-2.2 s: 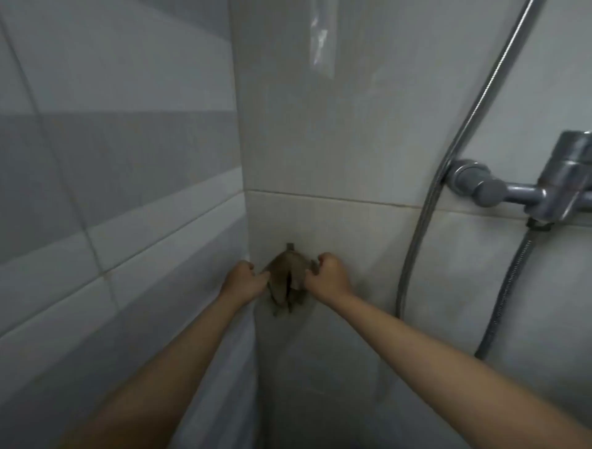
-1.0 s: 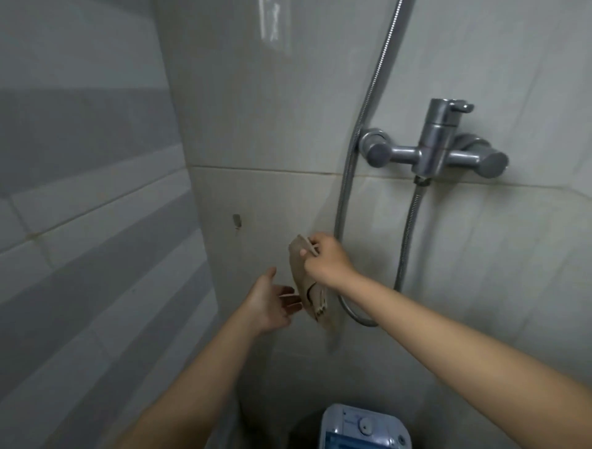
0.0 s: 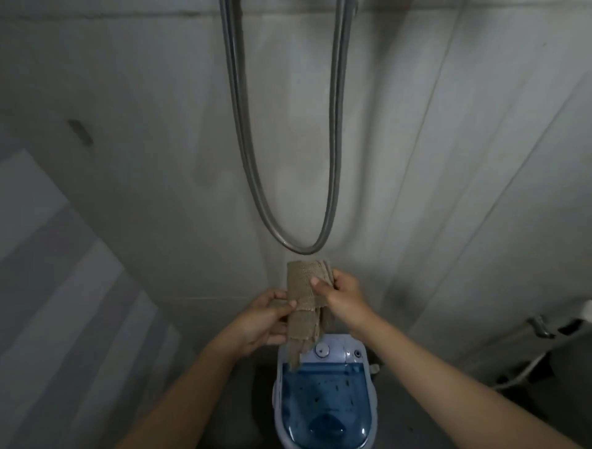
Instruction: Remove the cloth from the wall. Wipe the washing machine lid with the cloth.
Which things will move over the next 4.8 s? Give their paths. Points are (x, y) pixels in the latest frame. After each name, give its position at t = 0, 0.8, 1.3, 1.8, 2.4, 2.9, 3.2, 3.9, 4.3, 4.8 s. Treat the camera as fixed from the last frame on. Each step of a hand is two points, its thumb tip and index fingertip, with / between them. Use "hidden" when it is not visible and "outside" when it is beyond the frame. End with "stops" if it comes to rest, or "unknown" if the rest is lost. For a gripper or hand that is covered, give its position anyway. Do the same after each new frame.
brown cloth: (307, 305) (311, 357) (312, 407) (301, 401) (294, 342) (279, 372) (284, 398) outside outside (359, 355)
left hand: (297, 304)/(296, 300) (307, 347)/(316, 345) (310, 399)/(311, 393) (297, 379)/(297, 382) (284, 444)/(279, 378) (288, 444)/(278, 374) (289, 445)/(279, 377) outside/(281, 382) outside/(281, 385) outside/(281, 384)
right hand: (311, 279)/(306, 278) (327, 357)/(312, 346) (312, 416)/(319, 386) (287, 424)/(299, 388) (303, 350)/(296, 337) (292, 372)/(282, 363) (293, 397)/(278, 387) outside outside (365, 364)/(355, 349)

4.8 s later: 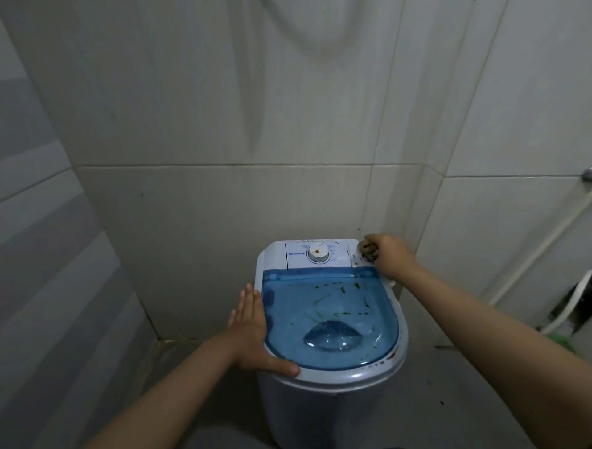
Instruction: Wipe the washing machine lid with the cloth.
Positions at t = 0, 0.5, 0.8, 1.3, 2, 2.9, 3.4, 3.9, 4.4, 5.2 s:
brown cloth: (369, 251) (388, 282) (401, 315) (349, 378) (291, 244) (289, 275) (309, 236) (311, 252) (311, 277) (324, 272)
right hand: (378, 259)/(363, 245) (399, 291)/(379, 281) (413, 331)/(394, 312) (379, 387)/(366, 359) (304, 249)/(288, 243) (303, 270)/(290, 269) (320, 236)/(307, 237) (325, 251)/(311, 247) (324, 272)/(312, 272) (340, 270)/(320, 272)

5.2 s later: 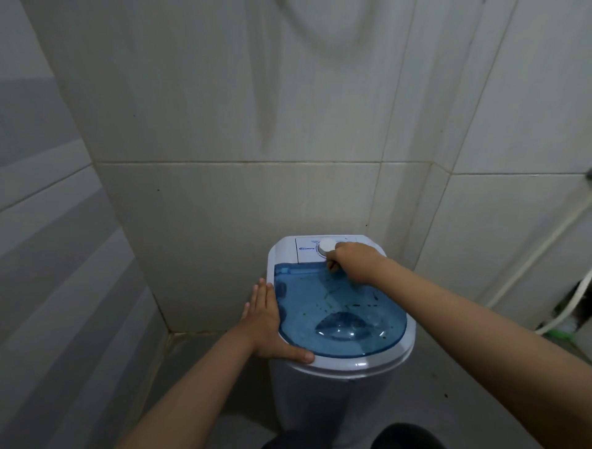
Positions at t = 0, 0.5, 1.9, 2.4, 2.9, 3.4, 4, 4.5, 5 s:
brown cloth: (334, 266) (331, 240) (335, 235) (298, 271) (308, 320) (313, 344) (326, 347) (358, 296) (359, 271)
right hand: (349, 264)/(330, 266) (343, 239)/(326, 236) (347, 238)/(328, 237) (316, 269)/(290, 264) (315, 317)/(290, 304) (322, 347)/(291, 343) (334, 351)/(318, 341) (374, 293)/(347, 293) (379, 279)/(356, 271)

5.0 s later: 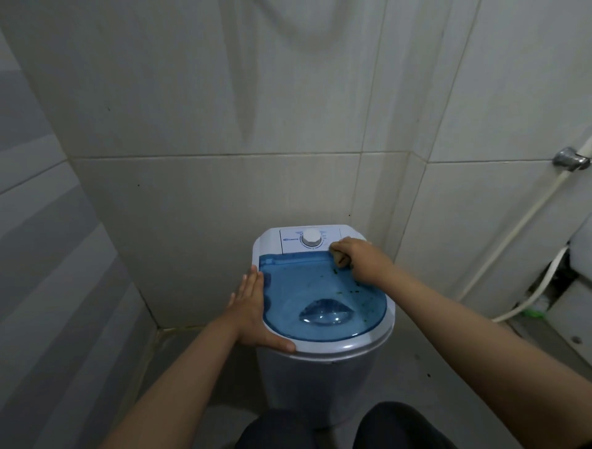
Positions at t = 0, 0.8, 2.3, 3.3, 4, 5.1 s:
brown cloth: (341, 258) (361, 327) (326, 278) (308, 264) (339, 265) (304, 324)
right hand: (361, 265)/(338, 259) (368, 338)/(348, 311) (338, 287)/(326, 278) (319, 273)/(308, 262) (356, 272)/(331, 265) (313, 329)/(284, 316)

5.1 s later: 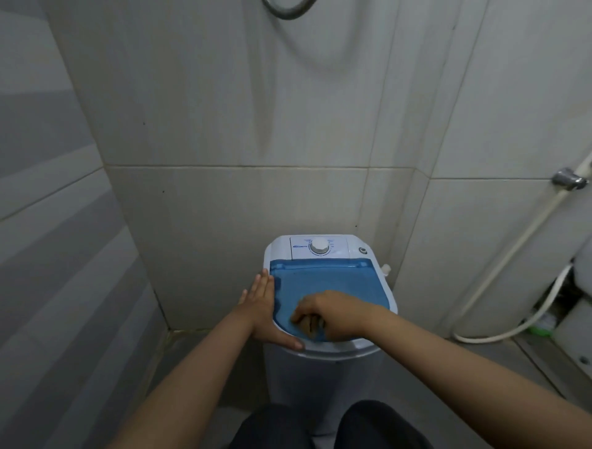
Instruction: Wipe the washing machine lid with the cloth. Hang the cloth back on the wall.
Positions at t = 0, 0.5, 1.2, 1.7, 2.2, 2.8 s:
brown cloth: (311, 324) (345, 280) (328, 210) outside outside outside
left hand: (307, 344)/(271, 271) (332, 284)/(326, 269) (315, 187)/(326, 191) outside outside outside
right hand: (319, 329)/(292, 315) (348, 267)/(345, 260) (339, 198)/(330, 199) outside outside outside

